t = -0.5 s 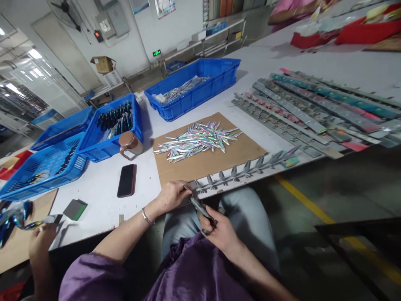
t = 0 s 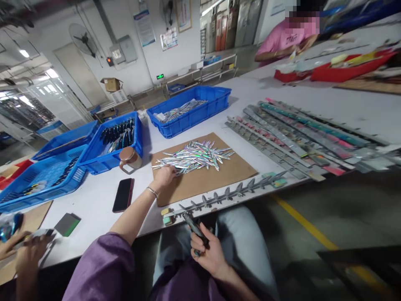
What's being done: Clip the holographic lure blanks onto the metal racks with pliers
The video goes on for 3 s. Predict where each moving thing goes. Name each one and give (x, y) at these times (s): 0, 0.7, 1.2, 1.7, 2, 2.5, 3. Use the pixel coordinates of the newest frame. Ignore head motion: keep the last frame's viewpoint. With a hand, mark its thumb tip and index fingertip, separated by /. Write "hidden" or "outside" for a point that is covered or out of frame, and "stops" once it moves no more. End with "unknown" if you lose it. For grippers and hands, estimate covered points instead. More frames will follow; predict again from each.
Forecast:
metal pliers: (194, 228) (196, 229) (186, 232) (187, 233) (188, 233) (187, 232) (188, 228)
holographic lure blank: (174, 171) (157, 185) (161, 203) (168, 208) (171, 208) stops
left hand: (173, 173)/(174, 174) (161, 190)/(162, 183) (169, 210)/(170, 207) (175, 214)/(176, 213) (179, 214)/(178, 214) stops
right hand: (202, 224)/(192, 229) (202, 225)/(204, 239) (190, 228)/(184, 232) (184, 239)/(186, 228) (192, 228)/(186, 231) (184, 235)/(184, 228) (193, 237)/(191, 229)

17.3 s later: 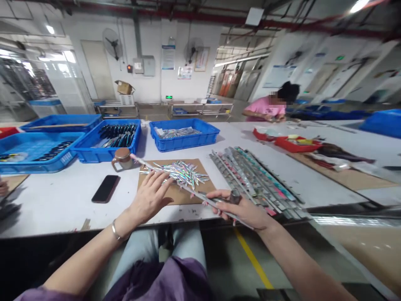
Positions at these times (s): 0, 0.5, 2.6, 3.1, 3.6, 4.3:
metal pliers: (231, 198) (243, 218) hidden hidden (233, 231) hidden
pink-stained metal clip rack: (188, 190) (185, 209) (196, 211) (196, 211) (196, 211) (190, 206)
holographic lure blank: hidden hidden hidden (190, 185) (186, 176) (222, 192)
left hand: (169, 196)/(173, 181) (171, 211)/(167, 210) (161, 174)/(159, 169) (187, 190)/(189, 191) (186, 180)/(187, 180) (227, 195)/(224, 198)
right hand: (214, 204)/(207, 198) (238, 211)/(231, 210) unknown

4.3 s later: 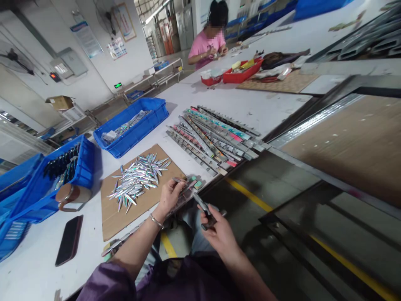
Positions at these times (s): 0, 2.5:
pink-stained metal clip rack: (152, 219) (161, 224)
holographic lure blank: (180, 181) (195, 187)
left hand: (184, 182)/(185, 185) (199, 190)/(198, 191)

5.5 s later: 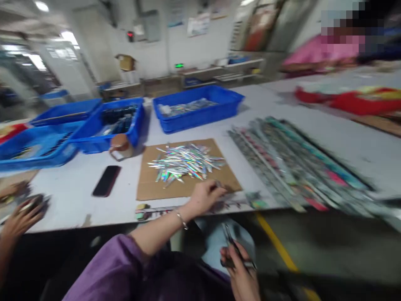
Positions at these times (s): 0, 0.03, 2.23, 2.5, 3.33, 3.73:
metal pliers: (232, 244) (235, 244) hidden (255, 225) (259, 234) (246, 241)
pink-stained metal clip rack: (204, 209) (204, 209) hidden (195, 207) (205, 208) (205, 208)
holographic lure blank: (219, 186) (223, 186) hidden (243, 196) stops

